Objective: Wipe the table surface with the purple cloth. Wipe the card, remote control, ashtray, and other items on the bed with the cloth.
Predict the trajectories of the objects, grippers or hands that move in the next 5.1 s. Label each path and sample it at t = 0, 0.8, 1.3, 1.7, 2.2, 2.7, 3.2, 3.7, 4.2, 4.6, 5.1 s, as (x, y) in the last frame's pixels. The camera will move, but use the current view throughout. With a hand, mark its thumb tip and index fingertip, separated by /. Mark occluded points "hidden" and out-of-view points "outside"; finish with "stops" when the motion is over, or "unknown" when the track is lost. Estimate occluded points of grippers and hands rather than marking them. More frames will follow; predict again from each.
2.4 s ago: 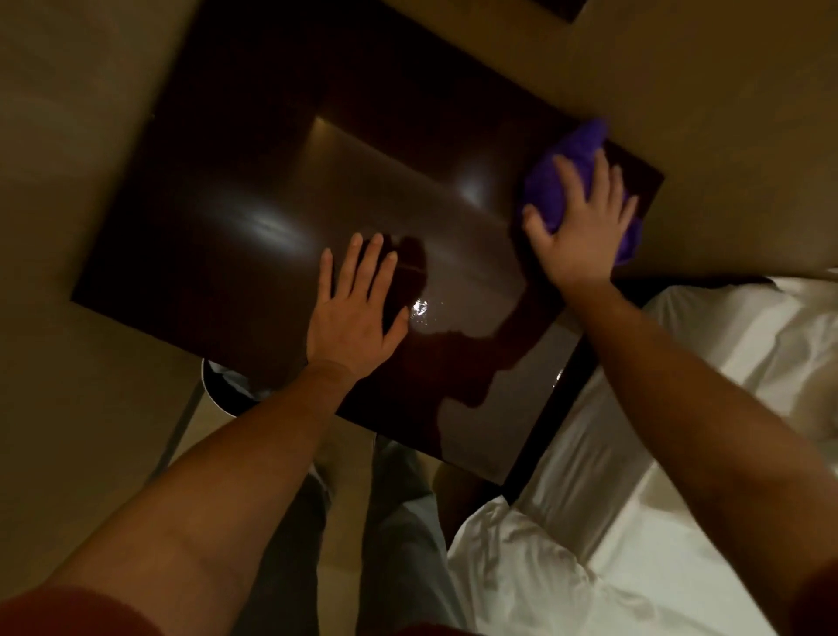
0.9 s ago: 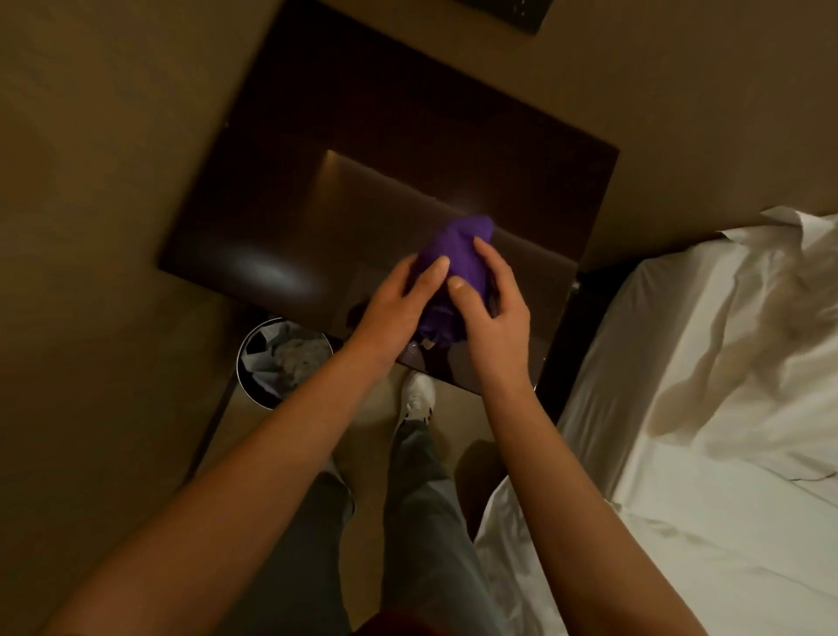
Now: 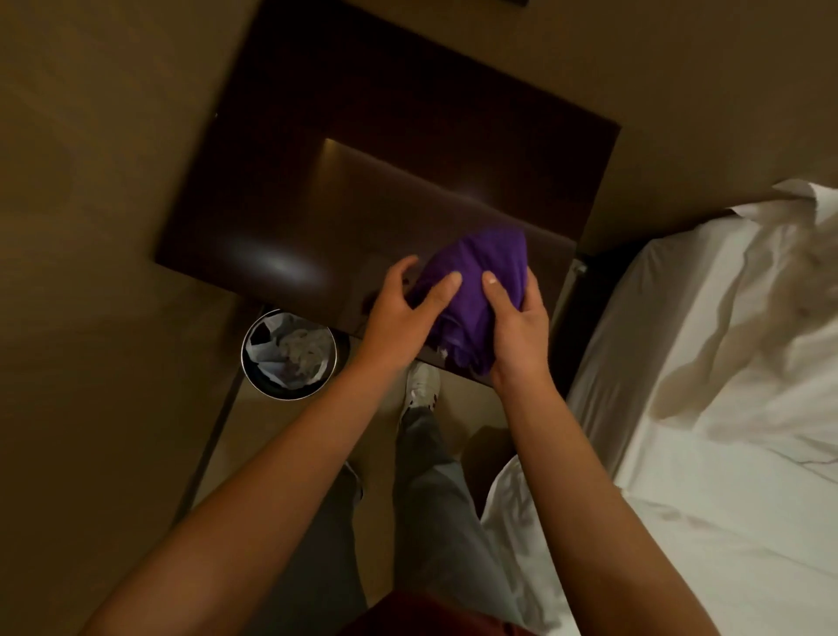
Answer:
purple cloth: (474, 291) (515, 333) (548, 390) (568, 532) outside outside outside outside outside outside outside
left hand: (455, 277)/(425, 256) (498, 324)/(489, 310) (541, 375)/(543, 360) (572, 513)/(586, 505) outside/(646, 634) outside outside outside outside outside outside
right hand: (481, 272)/(504, 255) (531, 327)/(558, 306) (563, 388)/(588, 385) (597, 529)/(573, 504) outside outside outside outside outside outside outside

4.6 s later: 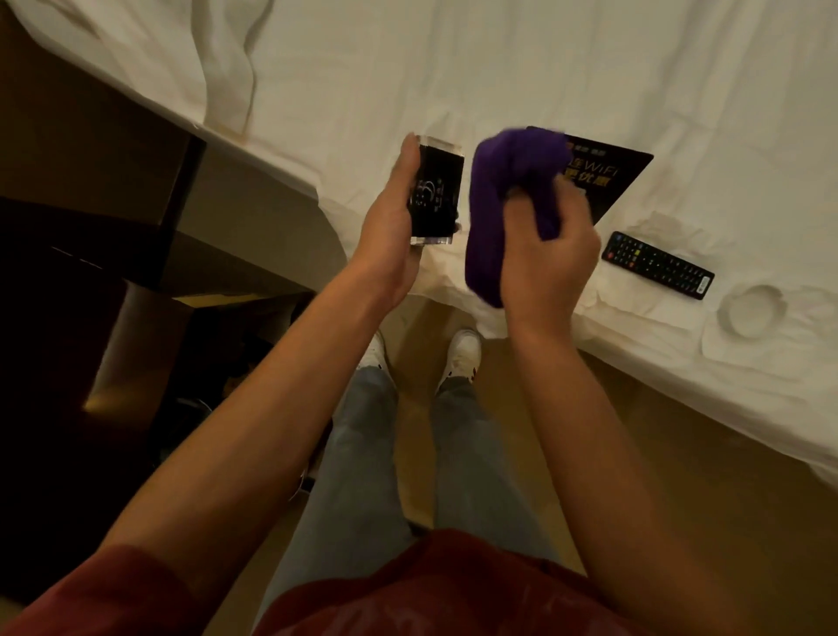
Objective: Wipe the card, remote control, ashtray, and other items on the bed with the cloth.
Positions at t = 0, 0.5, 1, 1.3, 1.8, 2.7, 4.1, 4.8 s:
purple cloth: (508, 197) (467, 248) (431, 261) (496, 189) (469, 256) (466, 258) (572, 303) (707, 219)
small black acrylic sign block: (436, 191) (400, 207) (404, 209) (418, 257) (403, 270) (387, 219) (445, 183) hidden
black WiFi QR code card: (600, 174) (600, 174) (600, 174) (600, 174) (600, 174) (600, 174) (600, 174) (625, 161)
left hand: (413, 148)/(450, 169) (385, 167)/(410, 180) (393, 182)/(407, 194) (426, 248)/(416, 235) (405, 236)/(401, 242) (363, 178)/(389, 187) (476, 193)/(463, 173) (608, 138)/(611, 151)
right hand: (515, 191)/(519, 179) (470, 236)/(469, 224) (430, 252)/(447, 233) (505, 180)/(504, 164) (473, 248)/(472, 246) (480, 220)/(470, 223) (588, 271)/(577, 269) (731, 203)/(720, 201)

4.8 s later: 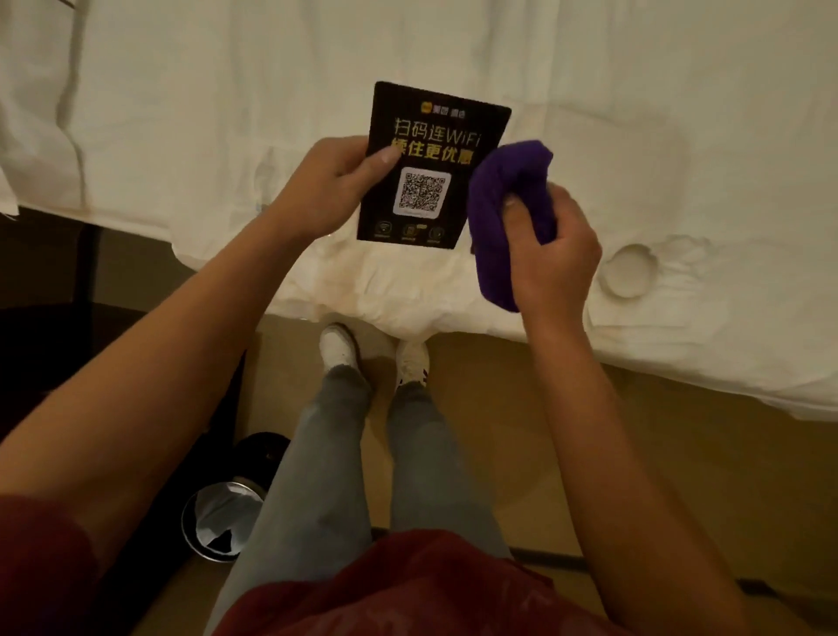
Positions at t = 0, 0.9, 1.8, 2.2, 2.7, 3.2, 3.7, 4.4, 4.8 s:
purple cloth: (504, 212) (446, 96) (562, 195) (471, 229) (528, 236) (498, 216) (490, 300) (517, 320) (542, 325)
black WiFi QR code card: (428, 167) (397, 186) hidden hidden hidden hidden (382, 179) (376, 202) (378, 205)
left hand: (393, 152)/(409, 161) (344, 136)/(403, 153) unknown
right hand: (515, 194)/(515, 191) (445, 79)/(473, 70) (566, 177)/(583, 175) (463, 240)/(477, 183) (517, 226)/(531, 210) (495, 203)/(525, 182) (498, 271)/(497, 274) (525, 294)/(527, 292) (549, 301)/(553, 298)

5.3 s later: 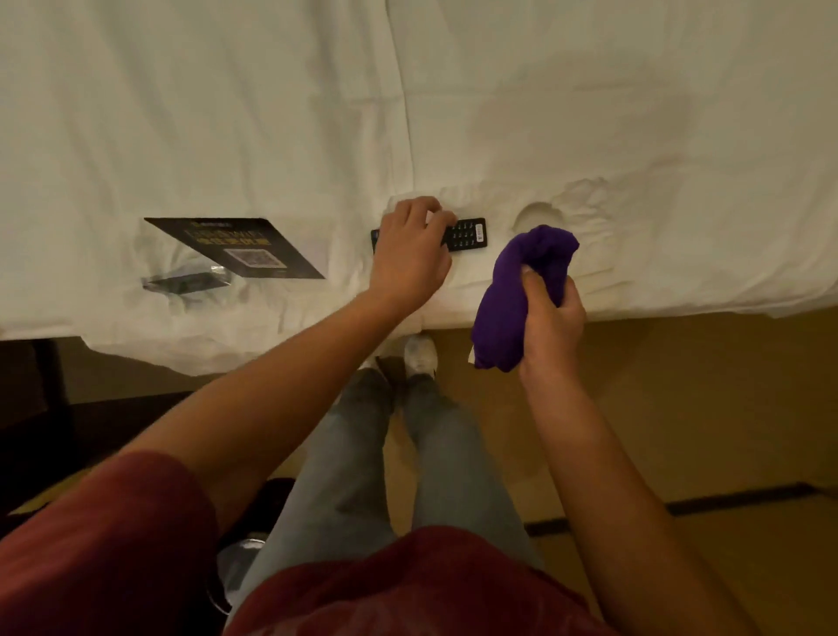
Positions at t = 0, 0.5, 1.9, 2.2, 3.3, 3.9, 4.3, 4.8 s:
purple cloth: (517, 292) (535, 273) (475, 245) (534, 205) (507, 300) (537, 297) (606, 288) (654, 247)
black remote control: (429, 237) (431, 230) (440, 181) (415, 261) (435, 235) (430, 232) (421, 233) (421, 233)
round white ashtray: (540, 223) (540, 223) (540, 223) (540, 223) (540, 223) (540, 223) (547, 219) (558, 213)
left hand: (441, 244)/(447, 216) (447, 240)/(442, 205) (438, 185)/(461, 186) (440, 227)/(428, 212) (398, 225)/(382, 198) (403, 238)/(412, 232) (562, 258)/(565, 203) (583, 228)/(570, 181)
right hand: (525, 267)/(528, 259) (535, 250)/(537, 249) (464, 232)/(472, 235) (528, 187)/(531, 188) (507, 269)/(497, 272) (535, 268)/(530, 268) (616, 259)/(605, 261) (662, 220)/(662, 212)

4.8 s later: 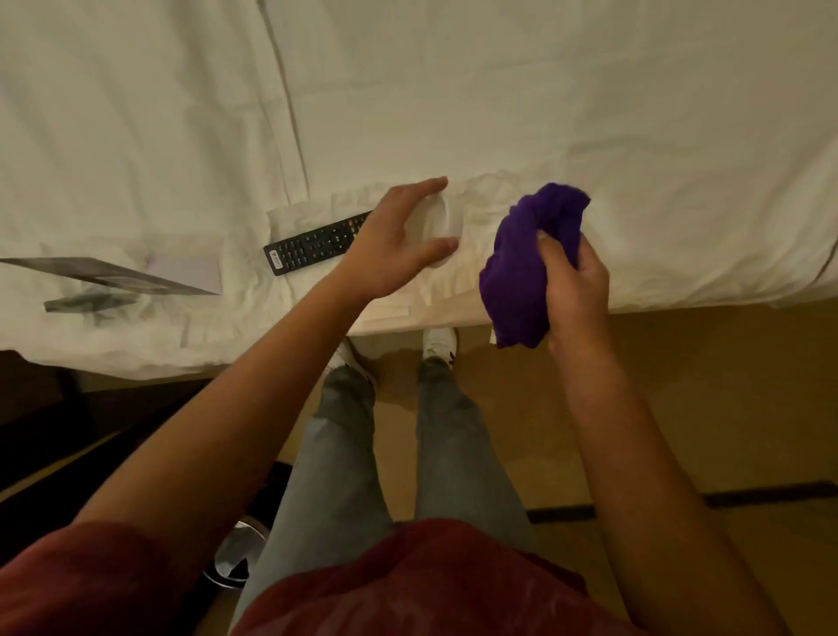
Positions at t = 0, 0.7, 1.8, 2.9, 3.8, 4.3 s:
purple cloth: (526, 262) (401, 184) (362, 278) (382, 224) (397, 299) (415, 256)
round white ashtray: (427, 226) (347, 236) (280, 262) (328, 296) (342, 277) (364, 265)
left hand: (450, 242)/(443, 188) (329, 201)/(366, 209) (245, 220)/(293, 202) (332, 244)/(336, 207) (309, 203)/(349, 236) (366, 262)/(357, 274)
right hand: (533, 231)/(533, 223) (398, 166)/(416, 156) (362, 235)/(349, 239) (364, 207)/(390, 189) (394, 263)/(381, 259) (414, 226)/(419, 224)

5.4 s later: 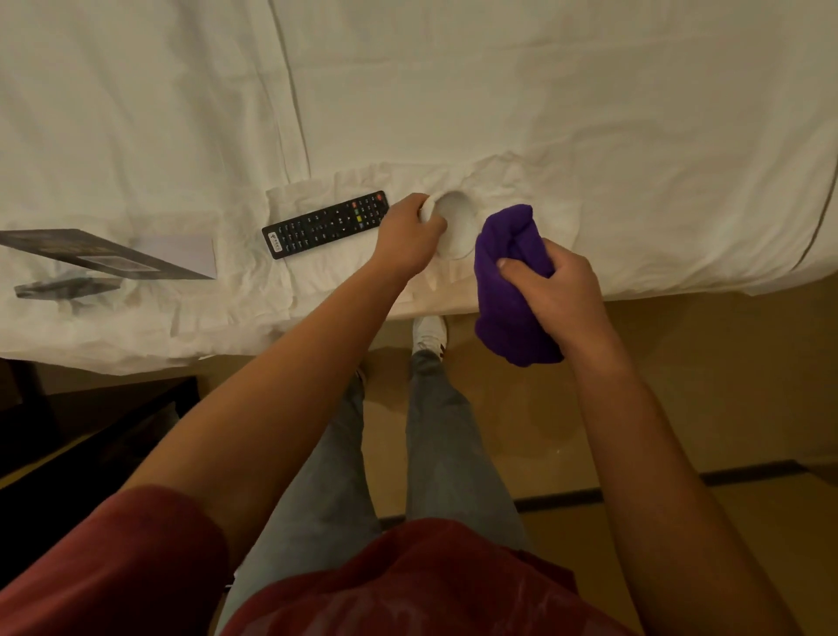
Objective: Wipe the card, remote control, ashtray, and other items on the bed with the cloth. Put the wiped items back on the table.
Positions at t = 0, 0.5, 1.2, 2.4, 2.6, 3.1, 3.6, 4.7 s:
purple cloth: (513, 286) (540, 273) (456, 224) outside outside outside outside outside
round white ashtray: (449, 224) (463, 214) stops
left hand: (434, 221)/(437, 216) (461, 220)/(448, 177) (419, 186)/(446, 203) outside outside outside outside outside
right hand: (502, 259)/(503, 265) (529, 248)/(530, 256) (481, 175)/(453, 180) (56, 432)/outside outside outside outside outside

